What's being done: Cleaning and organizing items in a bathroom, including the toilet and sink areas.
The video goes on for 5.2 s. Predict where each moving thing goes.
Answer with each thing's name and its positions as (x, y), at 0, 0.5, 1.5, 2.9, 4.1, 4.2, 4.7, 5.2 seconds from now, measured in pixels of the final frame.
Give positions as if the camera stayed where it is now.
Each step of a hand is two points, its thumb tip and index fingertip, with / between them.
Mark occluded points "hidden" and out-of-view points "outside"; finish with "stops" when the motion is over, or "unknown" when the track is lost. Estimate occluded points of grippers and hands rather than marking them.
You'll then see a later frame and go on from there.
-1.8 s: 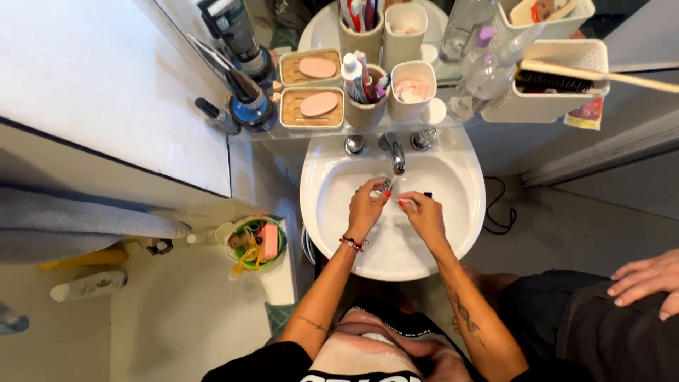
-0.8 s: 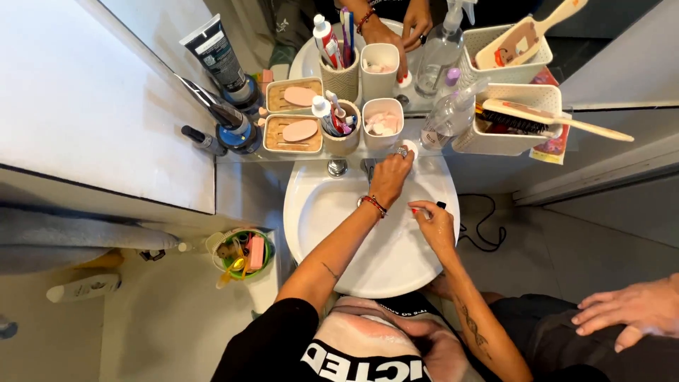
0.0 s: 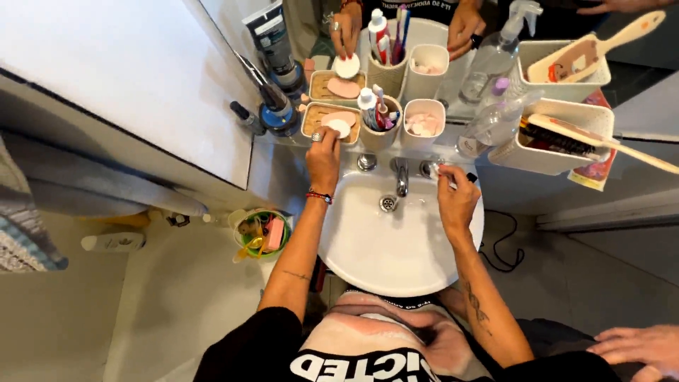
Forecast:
wet white cotton wipe: (437, 170) (446, 142) (438, 150) (462, 165) hidden hidden hidden hidden
white square cup: (423, 123) (423, 123) (433, 97) (423, 110) stops
clear spray bottle: (492, 125) (492, 125) (492, 125) (491, 121) (495, 93) (494, 93) (494, 94) (491, 86)
left hand: (336, 138)/(338, 136) (396, 168)/(401, 157) (434, 116)/(436, 120) (491, 139)/(483, 98) (502, 97)/(500, 74) (504, 97)/(499, 74) (504, 95)/(497, 73) (499, 93)/(491, 69)
right hand: (443, 178)/(439, 172) (446, 150)/(439, 149) (413, 169)/(422, 153) (460, 178)/(452, 173) (448, 168)/(455, 153) (448, 161)/(460, 146) (430, 166)/(434, 153) (424, 151)/(434, 145)

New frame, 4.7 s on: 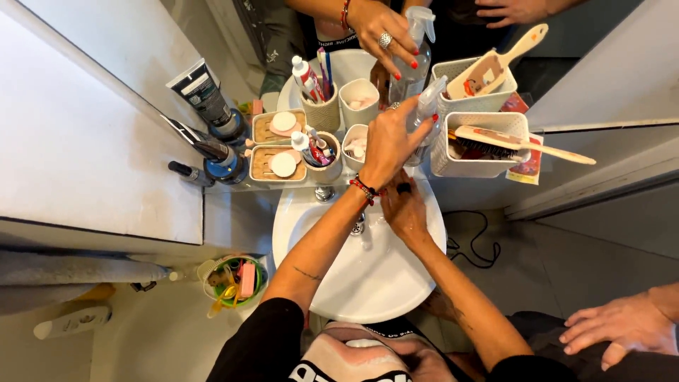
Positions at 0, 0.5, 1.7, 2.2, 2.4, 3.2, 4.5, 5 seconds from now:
wet white cotton wipe: hidden hidden hidden (443, 198) (472, 199) (593, 191) (564, 179) hidden
clear spray bottle: (423, 119) (418, 113) (405, 129) (401, 135) stops
white basket with hairbrushes: (481, 145) (481, 145) (481, 145) (481, 145) (485, 143) (483, 142) (512, 118) (542, 98)
red sachet: (526, 166) (526, 166) (526, 166) (526, 166) (526, 166) (598, 141) hidden hidden
left hand: (430, 121)/(420, 102) (425, 120)/(414, 99) (409, 133)/(401, 115) (461, 166)/(467, 152) (464, 169)/(471, 149) (464, 164)/(459, 164) (492, 144)/(491, 142) (517, 129)/(518, 124)
right hand: (383, 191)/(384, 178) (377, 176)/(386, 169) (416, 193)/(406, 188) (450, 213)/(442, 207) (474, 211)/(471, 203) (607, 173)/(616, 168) (567, 181)/(587, 163) (502, 139)/(501, 135)

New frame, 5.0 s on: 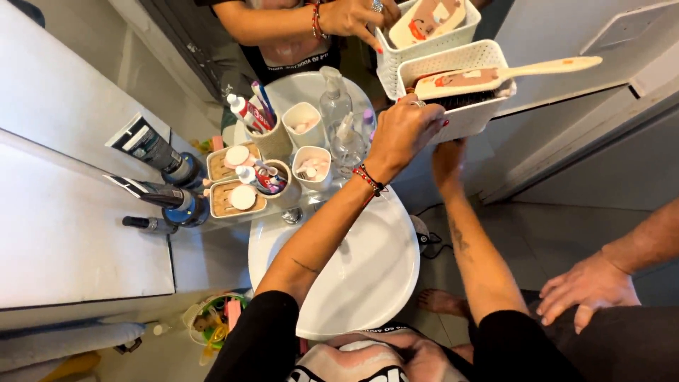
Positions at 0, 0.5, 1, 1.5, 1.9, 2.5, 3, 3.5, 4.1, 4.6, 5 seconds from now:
wet white cotton wipe: hidden hidden hidden hidden hidden (423, 195) (389, 189) (356, 182) (254, 218) (223, 224) (199, 229)
white basket with hairbrushes: (456, 93) (454, 99) (444, 115) (439, 125) (433, 134) (438, 134) stops
left hand: (440, 125)/(440, 120) (437, 129)/(436, 126) (433, 142)/(432, 140) (430, 150)/(430, 147) (429, 157)/(427, 155) (432, 171)/(433, 150) (417, 198)/(425, 175) (309, 270)/(310, 252) (249, 286)/(248, 271) (221, 302)/(216, 286) (210, 309)/(206, 292)
right hand: (446, 133)/(445, 128) (483, 164)/(477, 145) (452, 177)/(446, 170) (482, 160)/(465, 149) (487, 174)/(466, 167) (430, 193)/(430, 189) (410, 184)/(406, 186) (383, 182)/(361, 180) (292, 212)/(266, 216) (261, 205)/(241, 198) (226, 219)/(208, 223)

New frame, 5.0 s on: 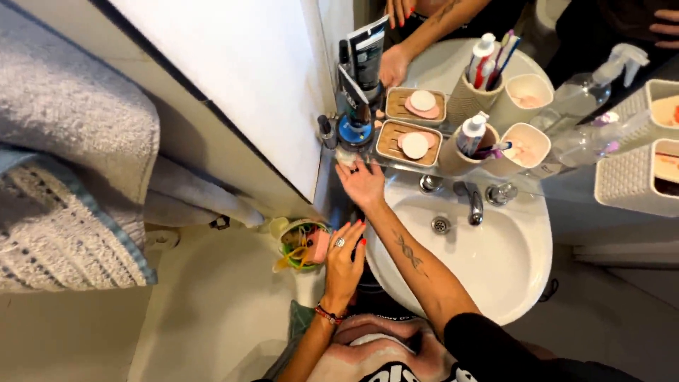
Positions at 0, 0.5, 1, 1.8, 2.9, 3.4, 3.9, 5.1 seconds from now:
wet white cotton wipe: (347, 158) hidden hidden hidden hidden (466, 238) (476, 222) (487, 240)
left hand: (361, 242)/(365, 226) (405, 240)/(413, 227) (381, 247)/(393, 234) (444, 233)/(457, 218) (427, 203)/(438, 191) (449, 212)/(457, 204) (465, 217)/(467, 218) (460, 238)/(463, 230)
right hand: (374, 161)/(359, 157) (420, 195)/(424, 186) (371, 241)/(369, 226) (402, 266)/(399, 256) (408, 259)/(417, 238) (460, 240)/(464, 234) (472, 222)/(475, 215) (492, 236)/(485, 233)

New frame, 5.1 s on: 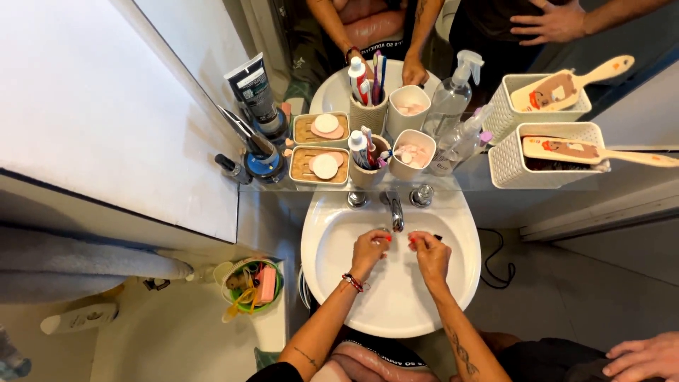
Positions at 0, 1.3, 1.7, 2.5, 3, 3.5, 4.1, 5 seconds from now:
wet white cotton wipe: (412, 241) hidden hidden (436, 249) (439, 270) (450, 275) (470, 285) outside
left hand: (389, 244)/(391, 236) (361, 200)/(356, 203) (364, 204)/(354, 202) (396, 247)/(393, 233) (414, 271)/(416, 258) (428, 276)/(431, 263) (450, 292)/(457, 279) outside
right hand: (415, 237)/(408, 235) (419, 199)/(425, 184) (419, 197)/(427, 186) (428, 250)/(430, 241) (433, 273)/(432, 261) (444, 278)/(445, 264) (467, 285)/(473, 275) outside

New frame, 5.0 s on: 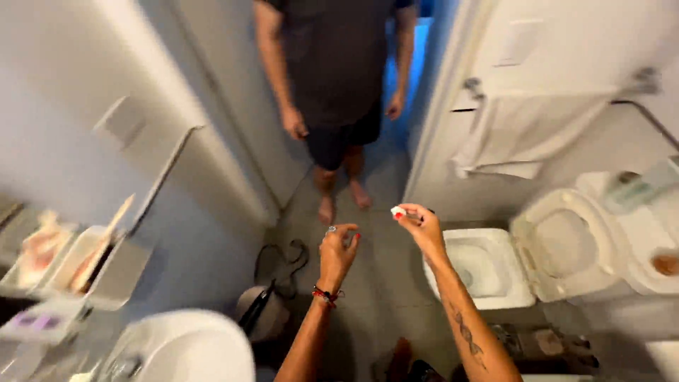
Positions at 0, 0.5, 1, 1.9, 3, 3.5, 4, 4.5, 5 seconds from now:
wet white cotton wipe: (398, 212) (538, 187) (583, 190) hidden hidden hidden hidden hidden hidden
left hand: (355, 239)/(357, 231) (495, 187)/(497, 181) (546, 170)/(551, 169) (563, 176)/(569, 176) (601, 174)/(588, 175) stops
right hand: (398, 218)/(400, 208) (538, 194)/(545, 184) (576, 192)/(587, 187) (587, 218)/(594, 213) (603, 215)/(608, 211) stops

